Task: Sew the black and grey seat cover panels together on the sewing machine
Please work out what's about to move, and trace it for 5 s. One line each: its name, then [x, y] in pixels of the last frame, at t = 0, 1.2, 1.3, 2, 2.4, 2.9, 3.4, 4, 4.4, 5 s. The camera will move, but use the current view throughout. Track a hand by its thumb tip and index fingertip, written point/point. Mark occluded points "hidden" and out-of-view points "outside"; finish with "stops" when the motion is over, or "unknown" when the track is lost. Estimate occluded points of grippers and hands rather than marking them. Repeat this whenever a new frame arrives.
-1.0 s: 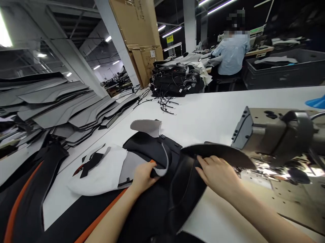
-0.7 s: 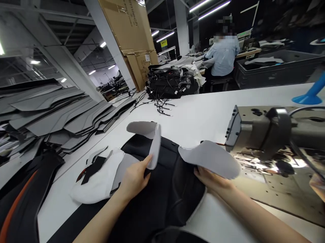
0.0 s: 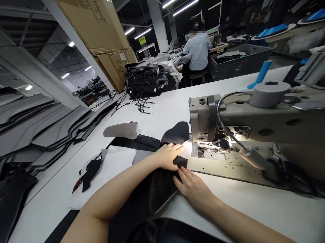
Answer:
black and grey seat cover panels: [137, 179] [150, 180] [150, 180] [150, 183] [149, 182] [151, 180] [154, 176] [153, 177] [156, 175] [154, 173]
left hand: [177, 167]/[187, 149] [197, 175]/[204, 153] [197, 175]/[204, 154] [199, 176]/[204, 157] [198, 180]/[202, 163] [202, 175]/[203, 162] [197, 168]/[200, 163] [176, 162]/[186, 150] [198, 177]/[198, 178] [197, 166]/[198, 165]
right hand: [180, 184]/[175, 176] [202, 202]/[193, 190] [202, 202]/[193, 190] [205, 198]/[195, 189] [203, 203]/[194, 196] [200, 205]/[190, 194] [203, 199]/[192, 190] [201, 202]/[192, 187] [202, 199]/[193, 188] [206, 186]/[198, 175]

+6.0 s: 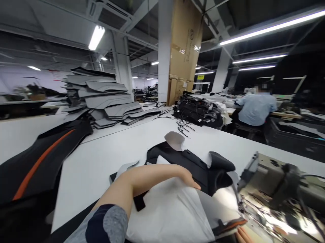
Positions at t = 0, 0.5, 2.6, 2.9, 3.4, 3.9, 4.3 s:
black and grey seat cover panels: [177, 189] [171, 194] [178, 193] [183, 193] [190, 191] [187, 190] [194, 190]

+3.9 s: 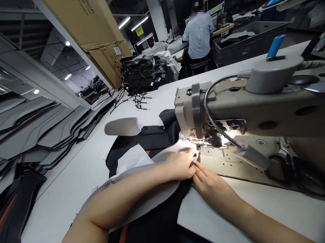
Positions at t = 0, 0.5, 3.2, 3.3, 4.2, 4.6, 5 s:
black and grey seat cover panels: [143, 177] [146, 174] [145, 194] [141, 189] [150, 176] stops
left hand: [193, 166]/[196, 155] [193, 166]/[202, 151] [177, 183]/[186, 160] [171, 164]/[178, 152] [190, 163]/[191, 163] [191, 164]/[192, 166] [192, 164]/[194, 168]

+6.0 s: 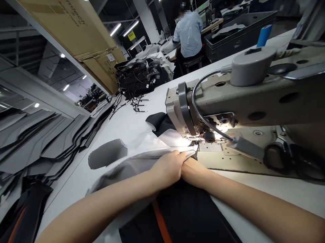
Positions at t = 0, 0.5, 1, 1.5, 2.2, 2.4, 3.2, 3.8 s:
black and grey seat cover panels: [152, 177] [155, 179] [161, 181] [165, 180] [165, 179] stops
left hand: [175, 166]/[185, 160] [187, 172]/[195, 157] [191, 165]/[197, 155] [189, 161]/[195, 146] [193, 165]/[195, 148] [188, 164]/[196, 149] [190, 163]/[196, 146] [180, 163]/[193, 147]
right hand: [179, 166]/[176, 170] [195, 190]/[191, 194] [208, 179]/[193, 176] [208, 175]/[194, 172] [212, 175]/[196, 171] [216, 183]/[198, 176] [219, 167]/[200, 163] [206, 183]/[190, 175]

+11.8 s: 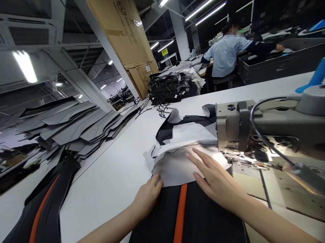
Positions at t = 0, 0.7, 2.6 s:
black and grey seat cover panels: [185, 172] [186, 179] [193, 181]
left hand: [156, 191]/[164, 182] outside [252, 227]/[230, 191]
right hand: [199, 173]/[187, 157] [195, 177]/[188, 171] outside/[176, 202]

